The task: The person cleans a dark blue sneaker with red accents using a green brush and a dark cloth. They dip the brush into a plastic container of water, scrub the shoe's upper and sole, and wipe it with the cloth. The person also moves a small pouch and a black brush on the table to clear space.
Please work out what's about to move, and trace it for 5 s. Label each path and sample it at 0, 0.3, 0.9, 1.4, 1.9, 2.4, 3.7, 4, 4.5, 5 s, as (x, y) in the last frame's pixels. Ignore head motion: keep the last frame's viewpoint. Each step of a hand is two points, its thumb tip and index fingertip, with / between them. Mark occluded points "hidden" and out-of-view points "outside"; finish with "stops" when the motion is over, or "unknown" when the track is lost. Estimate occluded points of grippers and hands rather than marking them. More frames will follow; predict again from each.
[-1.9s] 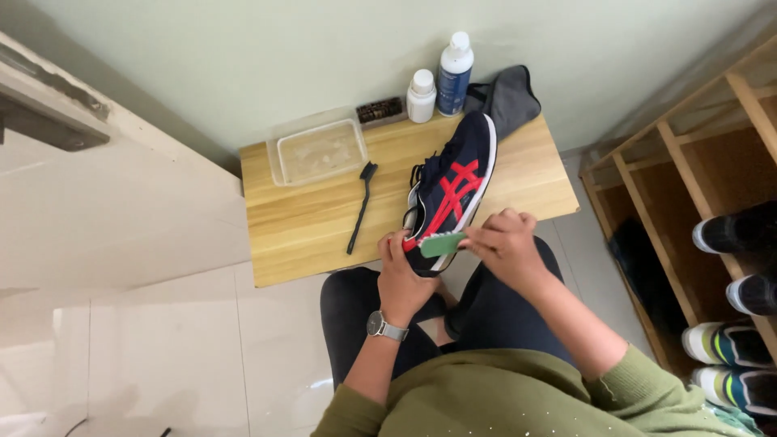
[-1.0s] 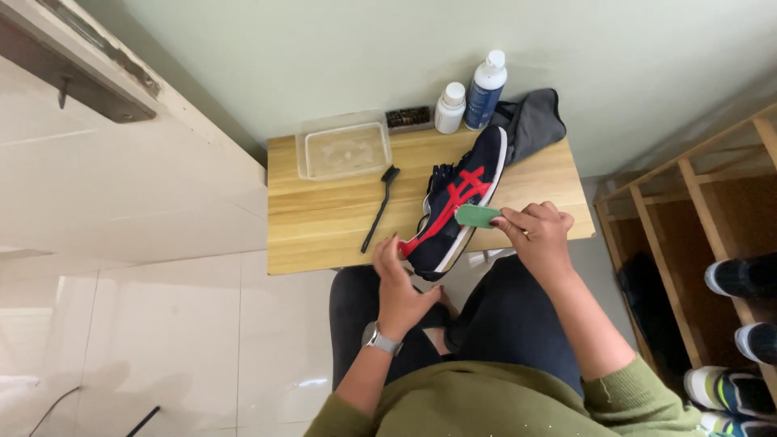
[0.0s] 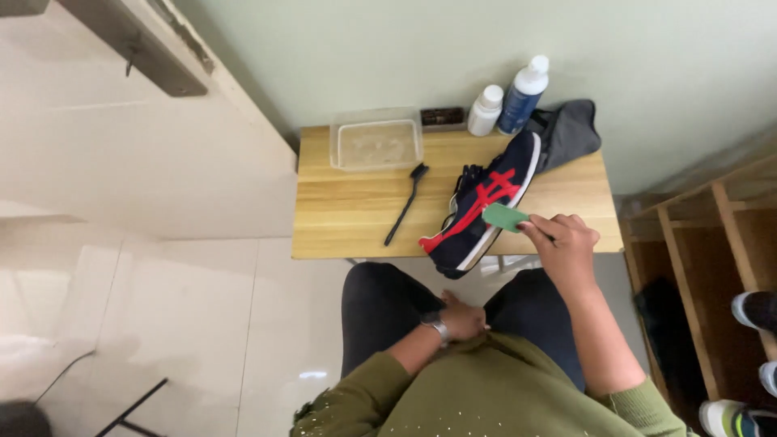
dark blue sneaker with red stripes: (484, 200) (484, 200) (502, 200) (499, 199) (506, 197) (510, 200) (505, 199) stops
green scrub brush: (507, 218) (502, 219) (490, 244) (538, 210) (522, 218) (517, 238) (540, 226) (556, 213) (536, 232) (539, 232)
left hand: (476, 325)/(477, 326) (450, 288)/(432, 266) (470, 271)/(457, 235) (469, 271)/(461, 240) (475, 280)/(460, 240) (468, 273)/(467, 246) (458, 260)/(470, 250) (455, 255)/(470, 249) (453, 250)/(465, 250) (458, 247)/(466, 249)
right hand: (521, 228)/(529, 220) (515, 226)/(522, 218) (515, 235)/(522, 235) (547, 223)/(554, 226) (542, 218)/(555, 228) (537, 234)/(541, 230) (549, 235)/(550, 233) (565, 226)/(565, 222) (545, 236)/(549, 233) (546, 237)/(549, 231)

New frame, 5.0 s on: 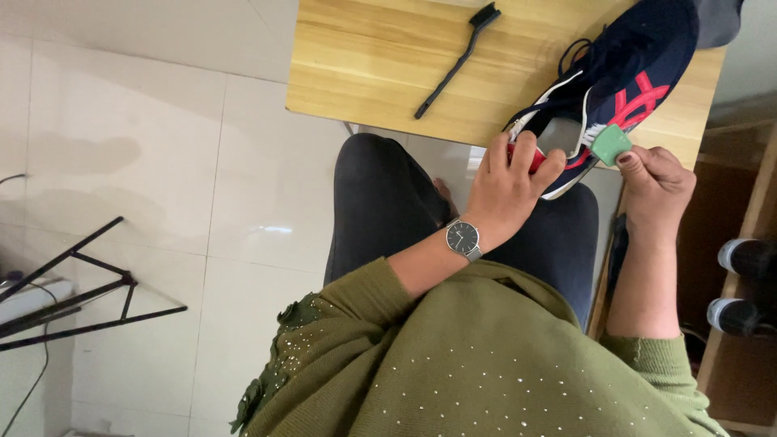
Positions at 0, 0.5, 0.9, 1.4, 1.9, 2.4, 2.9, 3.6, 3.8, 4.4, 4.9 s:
dark blue sneaker with red stripes: (609, 95) (609, 93) (609, 92) (600, 90) (576, 83) (575, 81) (575, 84) (594, 75) stops
green scrub brush: (613, 146) (611, 145) (611, 146) (562, 139) (601, 105) (616, 113) (593, 139) (598, 148) (645, 145) (614, 152) (618, 145)
left hand: (531, 148)/(548, 155) (528, 150)/(548, 155) (528, 149)/(548, 155) (514, 187)/(527, 134) (507, 184)/(504, 125) (511, 184)/(502, 126) (519, 184)/(510, 132) (521, 187)/(520, 137) (524, 187)/(520, 139) (516, 185)/(525, 142) (518, 185)/(526, 141)
right hand: (621, 153)/(626, 147) (620, 154)/(622, 148) (617, 154)/(621, 149) (602, 136)/(616, 132) (611, 121)/(621, 122) (626, 129)/(631, 131) (624, 148)/(627, 153) (606, 164)/(630, 162) (626, 168)/(646, 157) (613, 178)/(619, 172) (616, 167)/(627, 161)

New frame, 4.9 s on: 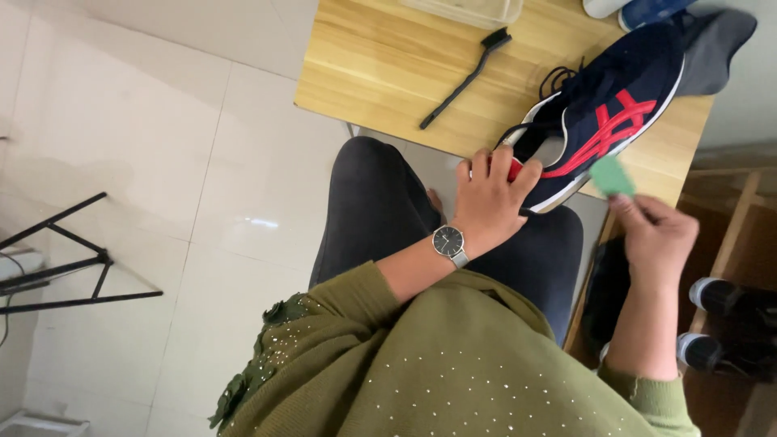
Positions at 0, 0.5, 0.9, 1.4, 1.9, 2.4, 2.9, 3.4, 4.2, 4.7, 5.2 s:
dark blue sneaker with red stripes: (597, 114) (596, 114) (590, 110) (591, 108) (578, 110) (583, 111) (578, 105) (583, 106) (600, 113) stops
green scrub brush: (613, 180) (621, 168) (592, 180) (596, 164) (605, 151) (588, 171) (556, 189) (548, 199) (577, 207) stops
left hand: (516, 207)/(530, 166) (520, 210)/(527, 165) (518, 207)/(520, 160) (517, 206)/(517, 154) (512, 202)/(506, 149) (515, 201)/(510, 150) (516, 202)/(507, 150) (525, 206)/(510, 152) (525, 201)/(535, 159) stops
right hand: (610, 200)/(620, 196) (617, 187)/(631, 179) (604, 191)/(624, 180) (601, 183)/(619, 175) (602, 168)/(613, 166) (590, 187)/(599, 185) (570, 201)/(585, 192) (560, 212)/(577, 207) (568, 225)/(587, 219) (570, 227)/(592, 220) (575, 228)/(595, 222)

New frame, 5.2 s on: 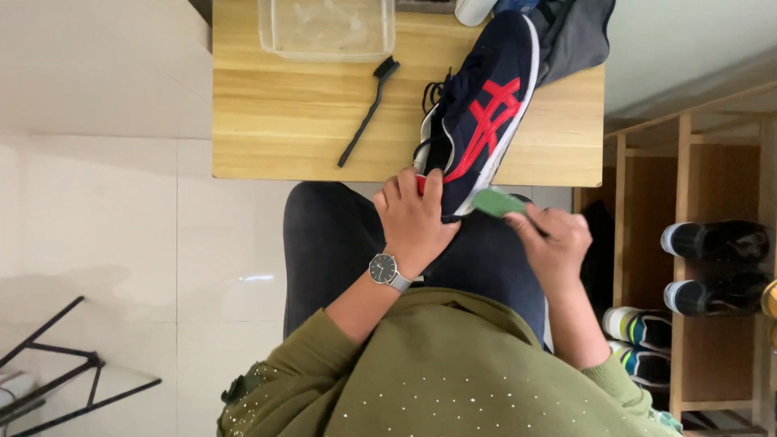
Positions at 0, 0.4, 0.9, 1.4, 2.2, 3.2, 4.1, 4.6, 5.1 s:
dark blue sneaker with red stripes: (480, 113) (481, 113) (483, 112) (484, 112) (485, 112) (485, 111) (492, 128) (498, 132) (497, 135)
green scrub brush: (500, 204) (480, 219) (487, 209) (498, 203) (493, 207) (485, 201) (490, 191) (527, 169) (533, 167)
left hand: (450, 209)/(436, 173) (449, 206)/(437, 172) (446, 206)/(439, 172) (445, 207)/(439, 174) (446, 210)/(439, 173) (449, 206)/(440, 173) (444, 214)/(441, 163) (445, 200)/(453, 161) (443, 197)/(454, 163)
right hand: (506, 222)/(522, 211) (492, 229)/(509, 219) (494, 227)/(512, 218) (502, 222)/(520, 214) (500, 222)/(517, 212) (488, 215)/(504, 204) (501, 193)/(513, 179) (535, 172)/(541, 173) (542, 167)/(548, 165)

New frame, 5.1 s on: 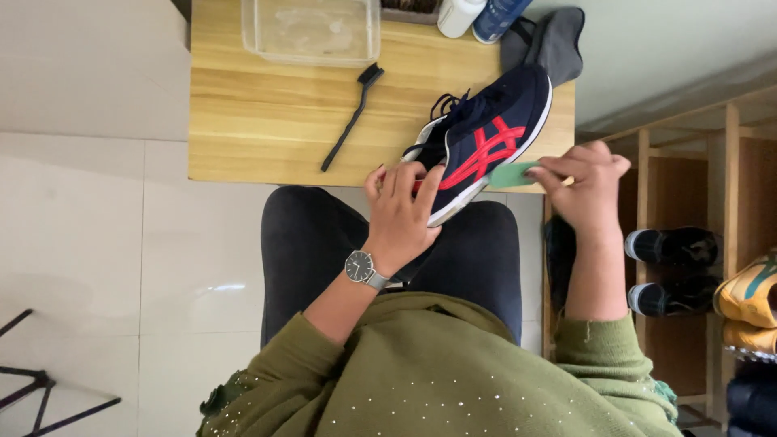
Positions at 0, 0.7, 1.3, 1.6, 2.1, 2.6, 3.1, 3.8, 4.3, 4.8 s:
green scrub brush: (515, 175) (503, 183) (524, 168) (536, 162) (548, 150) (507, 175) (469, 205) (473, 194) (479, 190) (505, 167)
left hand: (430, 203)/(442, 170) (428, 206)/(438, 172) (428, 207)/(438, 173) (428, 211)/(438, 173) (431, 210)/(442, 174) (431, 211)/(438, 172) (426, 212)/(437, 171) stops
right hand: (523, 176)/(529, 174) (509, 183)/(524, 177) (527, 174)/(542, 169) (544, 166)/(559, 166) (558, 155)/(575, 150) (521, 174)/(535, 171) (482, 198)/(495, 193) (488, 189)/(498, 189) (495, 184)/(507, 185) (509, 168)/(520, 171)

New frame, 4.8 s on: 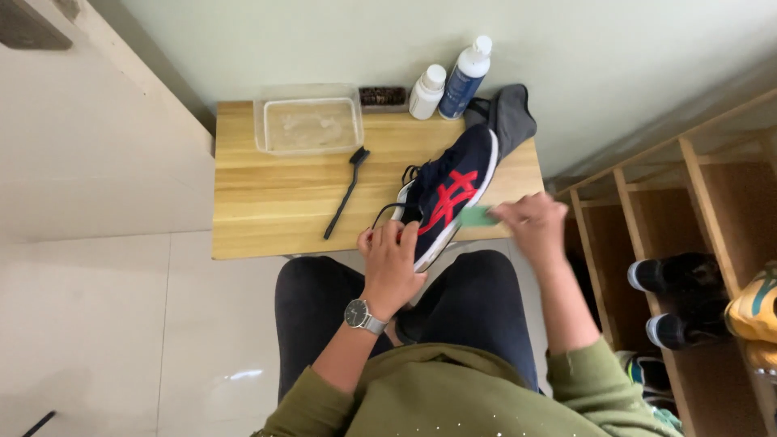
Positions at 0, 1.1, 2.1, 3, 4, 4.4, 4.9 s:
green scrub brush: (482, 216) (450, 249) (455, 243) (456, 241) (502, 188) (516, 173) (473, 221)
right hand: (485, 217)/(496, 217) (470, 236)/(483, 234) (470, 228)/(482, 226) (475, 226)/(489, 225) (513, 183)/(528, 180) (520, 176)/(536, 173) (490, 206)/(504, 199)

